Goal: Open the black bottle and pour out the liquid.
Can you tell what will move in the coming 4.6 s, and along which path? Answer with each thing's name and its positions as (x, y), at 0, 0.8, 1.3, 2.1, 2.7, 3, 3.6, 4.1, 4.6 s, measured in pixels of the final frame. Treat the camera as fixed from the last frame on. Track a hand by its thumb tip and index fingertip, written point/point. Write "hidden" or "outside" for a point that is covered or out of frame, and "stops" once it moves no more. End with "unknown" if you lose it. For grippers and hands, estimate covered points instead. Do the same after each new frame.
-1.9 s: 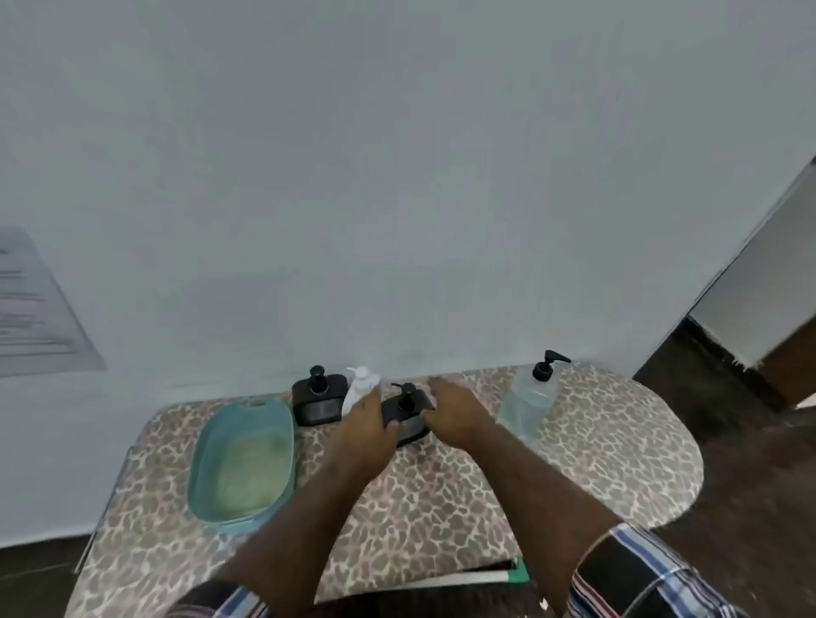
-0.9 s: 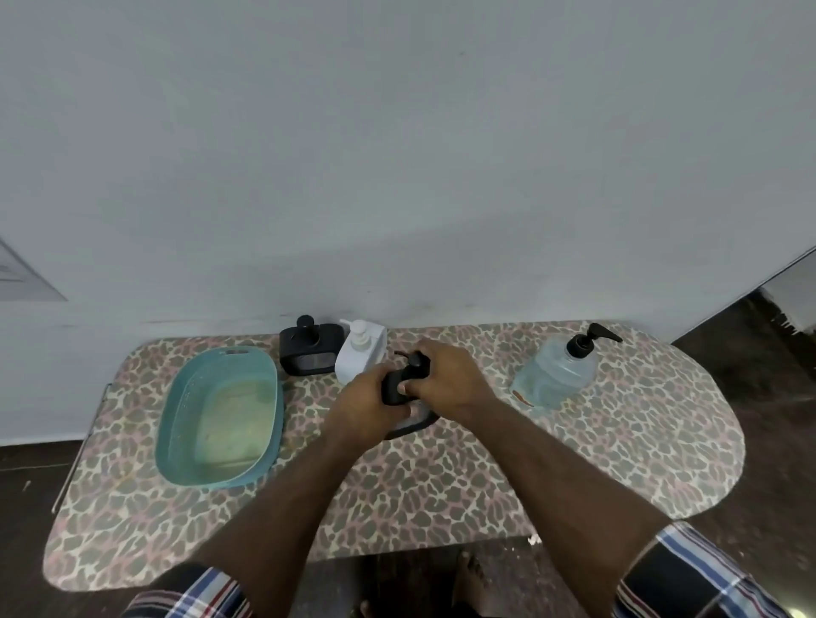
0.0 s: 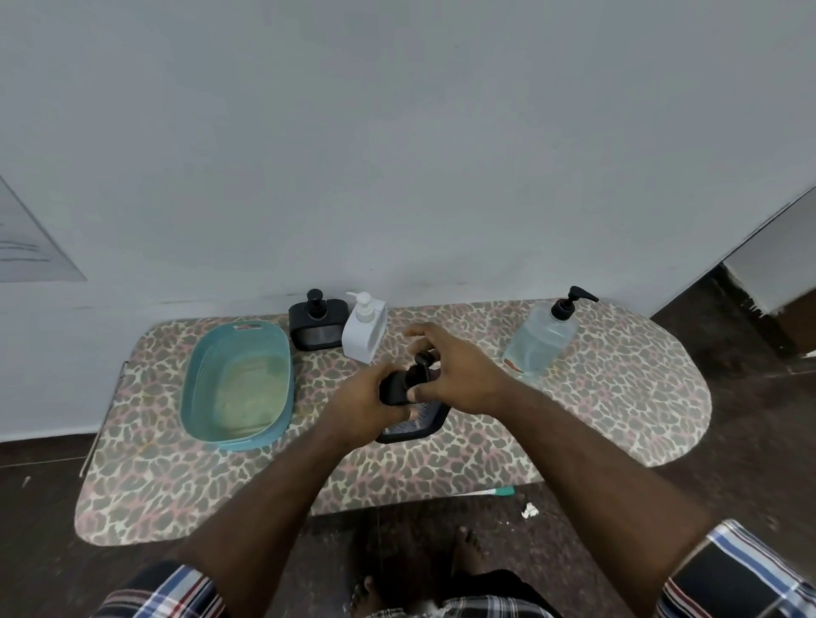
black square dispenser bottle: (412, 408) (388, 396) (406, 391) (412, 407) stops
black pump with short tube: (423, 364) (465, 319) (452, 393) (460, 400) stops
transparent bottle: (539, 342) (539, 342) (539, 342) (553, 334) (561, 339) (567, 323) (544, 321) (543, 319) (535, 313)
black pump with long tube: (569, 302) (569, 302) (569, 302) (568, 303) (544, 290) (538, 269) (515, 266) (523, 272) (498, 261)
left hand: (411, 411)/(407, 379) (382, 405)/(378, 373) (404, 404)/(389, 384) (415, 369)/(391, 354) (545, 311)/(551, 288) (547, 291)/(536, 276) (539, 292)/(523, 274) (531, 302)/(536, 269) (543, 270)/(513, 262)
right hand: (409, 391)/(404, 336) (468, 311)/(472, 301) (461, 407)/(464, 393) (532, 343)/(564, 314) (519, 346)/(532, 301) (510, 330)/(537, 290) (495, 323)/(520, 283) (495, 327)/(524, 288) (490, 335)/(517, 295)

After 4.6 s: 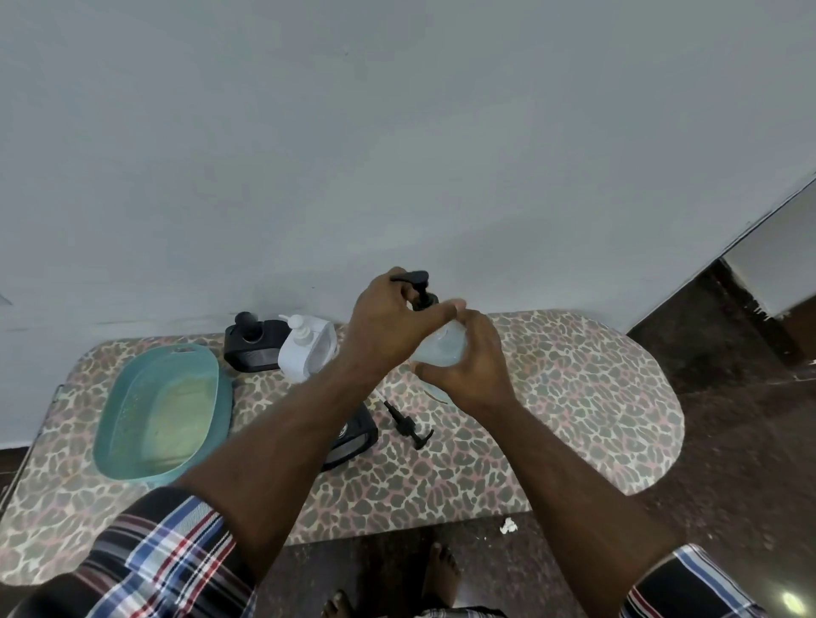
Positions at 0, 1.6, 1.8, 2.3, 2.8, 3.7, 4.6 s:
black square dispenser bottle: (353, 438) (353, 438) (353, 438) (345, 430) (323, 411) (295, 391) (299, 387)
transparent bottle: (441, 353) (455, 337) (442, 345) (362, 372) (194, 418) outside outside
black pump with long tube: (418, 288) (366, 351) (361, 356) (361, 356) (361, 356) hidden hidden
left hand: (461, 301)/(430, 291) (356, 357)/(355, 353) (320, 379)/(335, 359) (342, 455)/(326, 422) (305, 434)/(299, 392) (278, 409)/(265, 355) (285, 404)/(270, 352)
right hand: (417, 367)/(448, 322) (441, 390)/(473, 342) (438, 392)/(468, 343) (414, 395)/(438, 351) (377, 373)/(396, 319) (352, 331)/(354, 264) (378, 309)/(361, 255)

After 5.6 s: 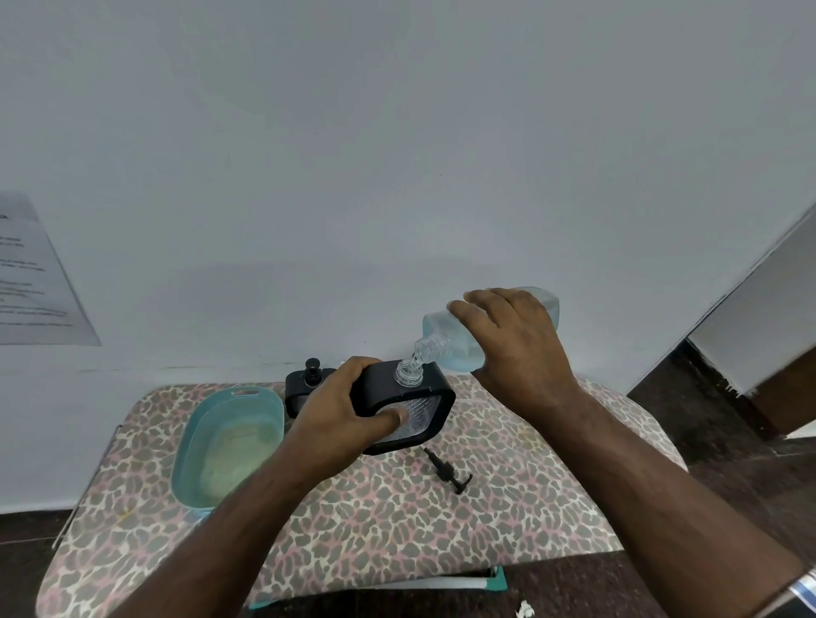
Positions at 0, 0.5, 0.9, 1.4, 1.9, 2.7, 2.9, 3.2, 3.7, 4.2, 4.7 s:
right hand: (469, 350)/(460, 304) (468, 340)/(455, 299) (470, 336)/(455, 297) (476, 335)/(461, 296) (481, 341)/(464, 296) (485, 341)/(464, 297) (483, 339)/(464, 297) stops

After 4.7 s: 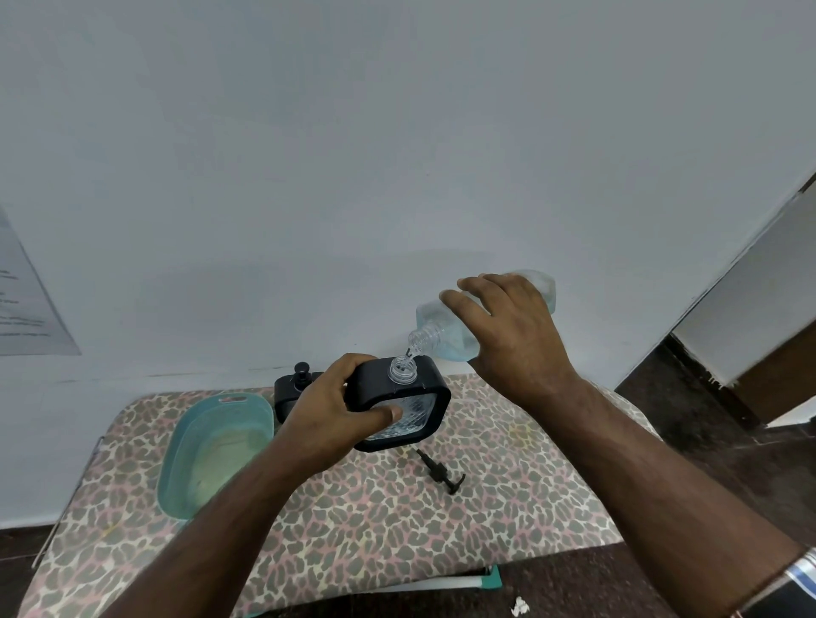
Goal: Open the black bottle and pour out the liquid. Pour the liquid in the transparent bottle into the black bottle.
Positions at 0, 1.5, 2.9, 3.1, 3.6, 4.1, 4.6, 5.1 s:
black square dispenser bottle: (400, 404) (400, 404) (387, 470) (384, 473) (373, 466) (373, 449) (360, 440) (356, 427)
black pump with short tube: (439, 471) (439, 471) (438, 470) (437, 465) (429, 419) (389, 414) (378, 385) (367, 381)
transparent bottle: (479, 317) (473, 325) (458, 409) stops
left hand: (395, 411)/(386, 369) (395, 413)/(387, 371) (383, 490)/(377, 452) (381, 495)/(375, 459) (369, 487)/(363, 451) (372, 466)/(368, 426) (362, 449)/(355, 411) (360, 437)/(350, 399)
right hand: (475, 333)/(454, 295) (456, 343)/(451, 297) (446, 464)/(457, 469) (430, 469)/(444, 467) (426, 429)/(427, 405) (392, 431)/(376, 404) (344, 410)/(370, 338) (356, 411)/(380, 317)

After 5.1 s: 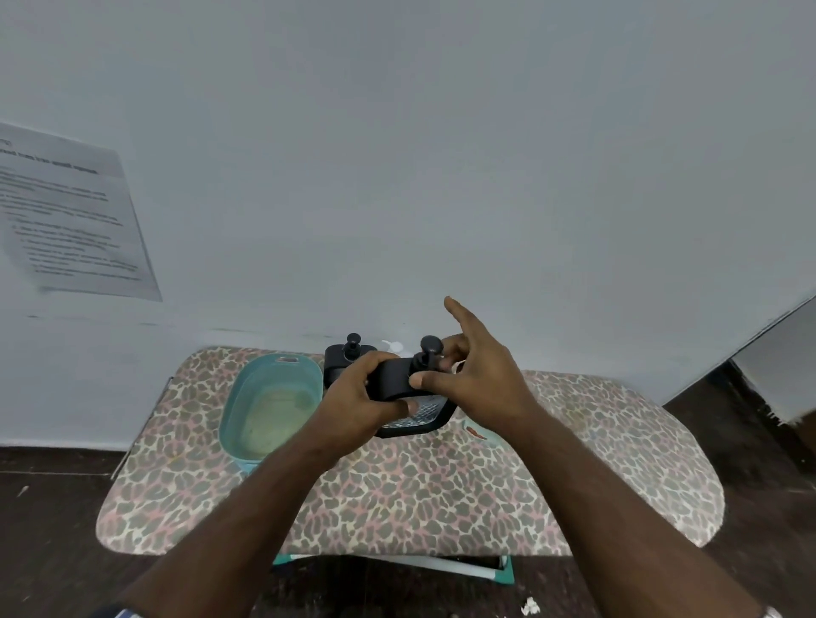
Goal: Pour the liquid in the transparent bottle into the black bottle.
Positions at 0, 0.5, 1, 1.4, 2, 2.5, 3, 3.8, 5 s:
black square dispenser bottle: (411, 396) (416, 393) (403, 386) (377, 396) (285, 380) (288, 392) (279, 392) stops
black pump with short tube: (428, 353) (434, 351) (431, 349) (401, 357) (285, 353) (282, 370) stops
white square dispenser bottle: (395, 373) (395, 373) (395, 373) (395, 373) (395, 373) (386, 379) (392, 378) (440, 389) (404, 395)
white pump: (394, 347) (394, 347) (394, 347) (394, 347) (394, 347) (394, 350) (406, 339) (467, 334) (510, 359)
left hand: (414, 406)/(407, 369) (421, 403)/(414, 366) (417, 397)/(405, 361) (389, 404)/(379, 367) (274, 395)/(271, 359) (265, 393)/(269, 360) (374, 384)/(355, 347) (432, 395)/(430, 357) (399, 408)/(396, 369)
right hand: (414, 380)/(445, 294) (419, 372)/(447, 290) (416, 370)/(436, 304) (392, 376)/(402, 325) (404, 391)/(415, 361) (390, 362)/(396, 349) (405, 347)/(409, 344) (445, 356)/(445, 311) (535, 365)/(527, 353)

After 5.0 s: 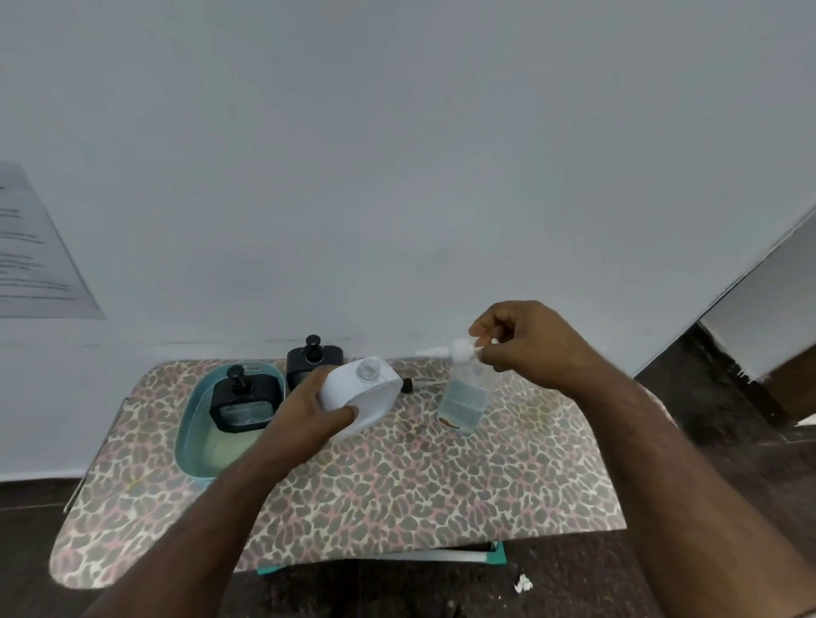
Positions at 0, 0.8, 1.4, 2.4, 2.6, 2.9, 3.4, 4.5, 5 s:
transparent bottle: (467, 396) (467, 396) (463, 381) (454, 297) (458, 294) (468, 290) (478, 281) (482, 272) (484, 269)
white square dispenser bottle: (362, 396) (359, 410) (377, 400) (376, 367) stops
white pump: (459, 350) (417, 428) stops
left hand: (354, 410)/(350, 370) (355, 424)/(347, 390) (372, 411)/(362, 383) (364, 372)/(358, 331) (359, 373)/(358, 328) (361, 372)/(360, 327) (363, 367)/(361, 323) (362, 365)/(359, 321) (368, 367)/(360, 323)
right hand: (486, 354)/(477, 343) (450, 443)/(470, 440) (446, 392)/(469, 361) (453, 312)/(448, 258) (449, 303)/(446, 254) (454, 296)/(447, 250) (467, 290)/(447, 247) (472, 283)/(450, 239) (475, 282)/(450, 236)

